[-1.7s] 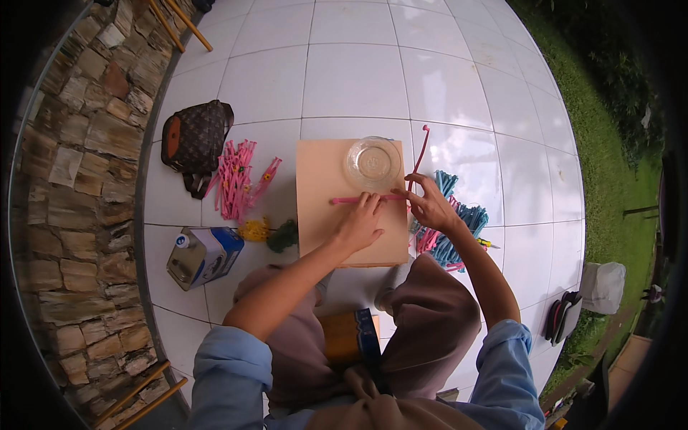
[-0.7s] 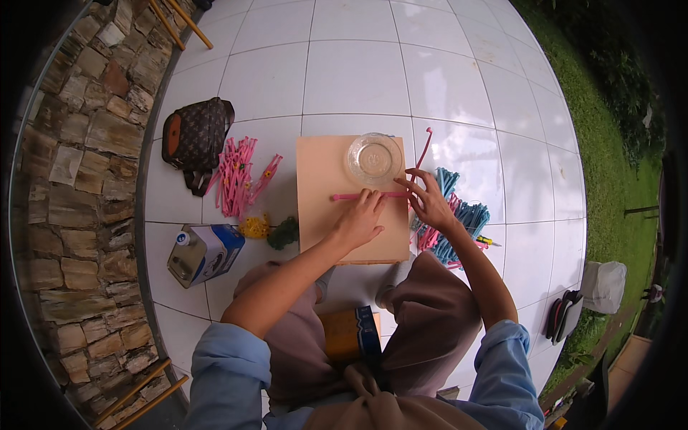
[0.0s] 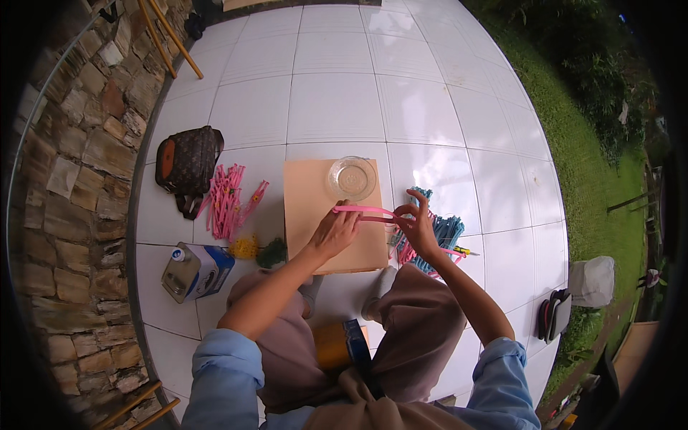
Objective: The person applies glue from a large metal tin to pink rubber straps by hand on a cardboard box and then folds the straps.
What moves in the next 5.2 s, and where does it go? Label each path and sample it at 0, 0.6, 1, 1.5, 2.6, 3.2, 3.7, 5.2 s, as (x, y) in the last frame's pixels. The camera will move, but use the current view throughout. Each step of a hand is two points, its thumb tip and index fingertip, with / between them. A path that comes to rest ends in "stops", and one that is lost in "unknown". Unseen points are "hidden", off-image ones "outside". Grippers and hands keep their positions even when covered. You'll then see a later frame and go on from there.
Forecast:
pair of pink rubber straps: (382, 214) (478, 133) (506, 131) (498, 276) (474, 250) (438, 175) (410, 178) (390, 202)
left hand: (353, 220)/(358, 213) (459, 171)/(489, 212) (474, 143)/(467, 118) (459, 271)/(477, 241) (446, 242)/(446, 239) (440, 188)/(449, 185) (386, 158)/(378, 149) (377, 190)/(380, 189)
right hand: (400, 218)/(411, 188) (485, 73)/(515, 21) (546, 212)/(589, 109) (571, 277)/(606, 185) (589, 239)/(618, 183) (434, 206)/(482, 180) (430, 204)/(465, 180) (400, 224)/(409, 188)

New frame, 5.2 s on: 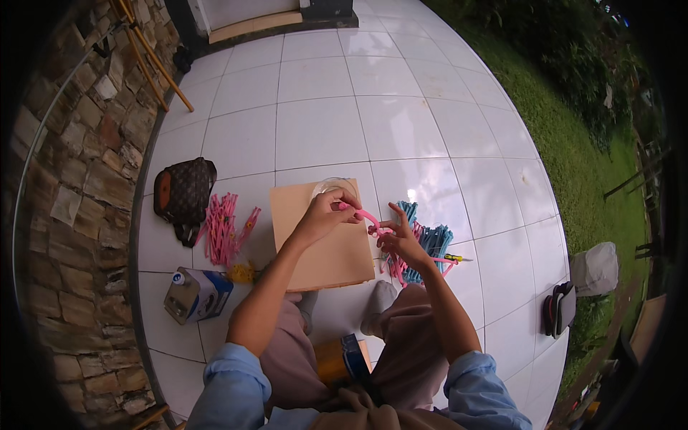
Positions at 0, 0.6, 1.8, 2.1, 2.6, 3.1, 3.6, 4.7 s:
left hand: (353, 208)/(356, 207) (317, 228)/(322, 227) (309, 233)/(320, 225) (315, 231)/(320, 226) (329, 245)/(341, 224) stops
right hand: (382, 239)/(388, 204) (374, 223)/(385, 198) (363, 221)/(372, 203) (363, 220)/(373, 201) (364, 221)/(373, 202) (365, 226)/(371, 205) (369, 229)/(372, 208) (370, 229)/(352, 221)

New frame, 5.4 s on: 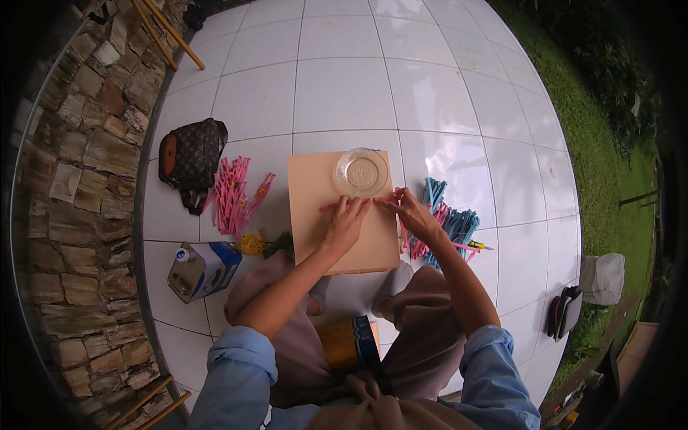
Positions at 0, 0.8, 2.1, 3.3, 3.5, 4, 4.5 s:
pair of pink rubber straps: (386, 199) (387, 198) (280, 258) (229, 200) (206, 202) (265, 238) hidden
left hand: (354, 220)/(369, 198) (354, 219)/(369, 198) (305, 234)/(316, 193) (252, 192)/(249, 192) (240, 194)/(227, 189) (267, 214)/(264, 214) (276, 174)/(271, 176)
right hand: (402, 212)/(379, 201) (395, 206)/(398, 182) (309, 224)/(328, 223) (267, 180)/(259, 158) (263, 181)/(256, 160) (271, 229)/(281, 202) (293, 218)/(291, 211)

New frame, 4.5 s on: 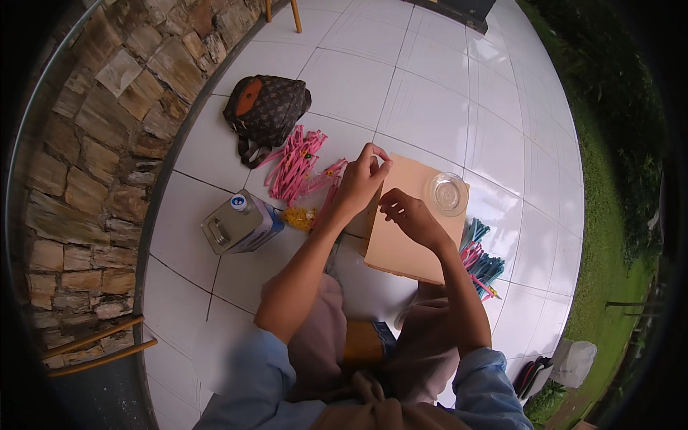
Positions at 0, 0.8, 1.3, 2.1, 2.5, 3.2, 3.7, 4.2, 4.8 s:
pair of pink rubber straps: hidden hidden (465, 251) (496, 255) (485, 241) (501, 237) (499, 224) (512, 248) (535, 282)
left hand: (389, 164)/(380, 163) (450, 249)/(448, 237) (468, 251)/(464, 245) (476, 280)/(478, 252) (471, 250)/(469, 245) (484, 236)/(474, 232) (483, 211)/(483, 218) (498, 248)/(482, 259) (497, 282)/(488, 289)
right hand: (386, 210)/(384, 203) (448, 274)/(450, 269) (460, 253)/(468, 246) (505, 260)/(525, 235) (493, 248)/(520, 220) (533, 237)/(540, 215) (525, 234)/(534, 214) (546, 238)/(568, 232) (569, 291)/(620, 301)

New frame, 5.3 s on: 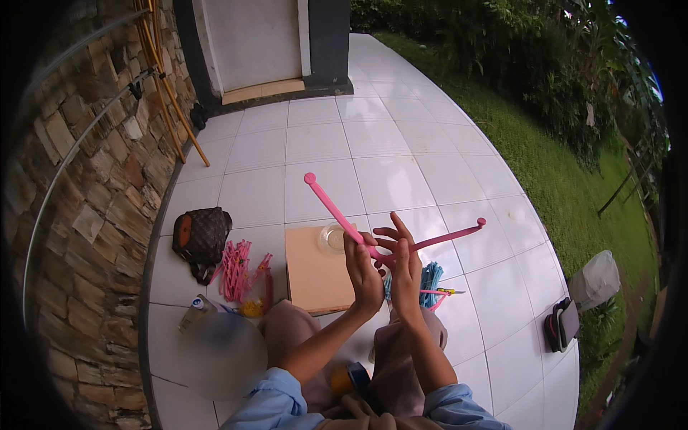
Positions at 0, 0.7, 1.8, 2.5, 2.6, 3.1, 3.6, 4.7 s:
pair of pink rubber straps: (382, 257) (376, 265) (364, 265) stops
left hand: (360, 243)/(371, 242) (345, 262)/(339, 262) (331, 267)/(338, 266) (332, 272)/(345, 268) (334, 273)/(345, 267) (330, 273)/(344, 269) (329, 274)/(344, 269) (353, 286)/(355, 264)
right hand: (404, 237)/(392, 219) (386, 267)/(389, 237) (368, 262)/(370, 245) (366, 263)/(372, 243) (366, 263)/(371, 243) (366, 264)/(370, 242) (367, 265)/(373, 242) (367, 262)/(376, 250)

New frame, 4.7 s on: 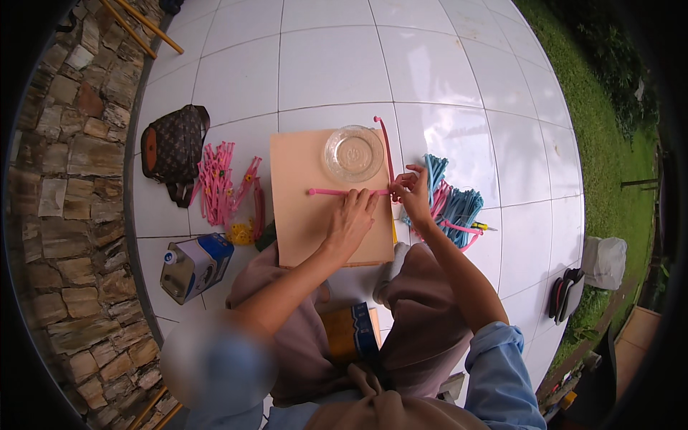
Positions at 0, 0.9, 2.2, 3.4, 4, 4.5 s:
left hand: (369, 221)/(376, 191) (369, 226)/(372, 195) (364, 222)/(365, 201) stops
right hand: (392, 185)/(406, 167) (391, 187)/(403, 164) (391, 176)/(363, 155) (393, 200)/(378, 190) (384, 170)/(363, 153) (377, 174)/(347, 160)

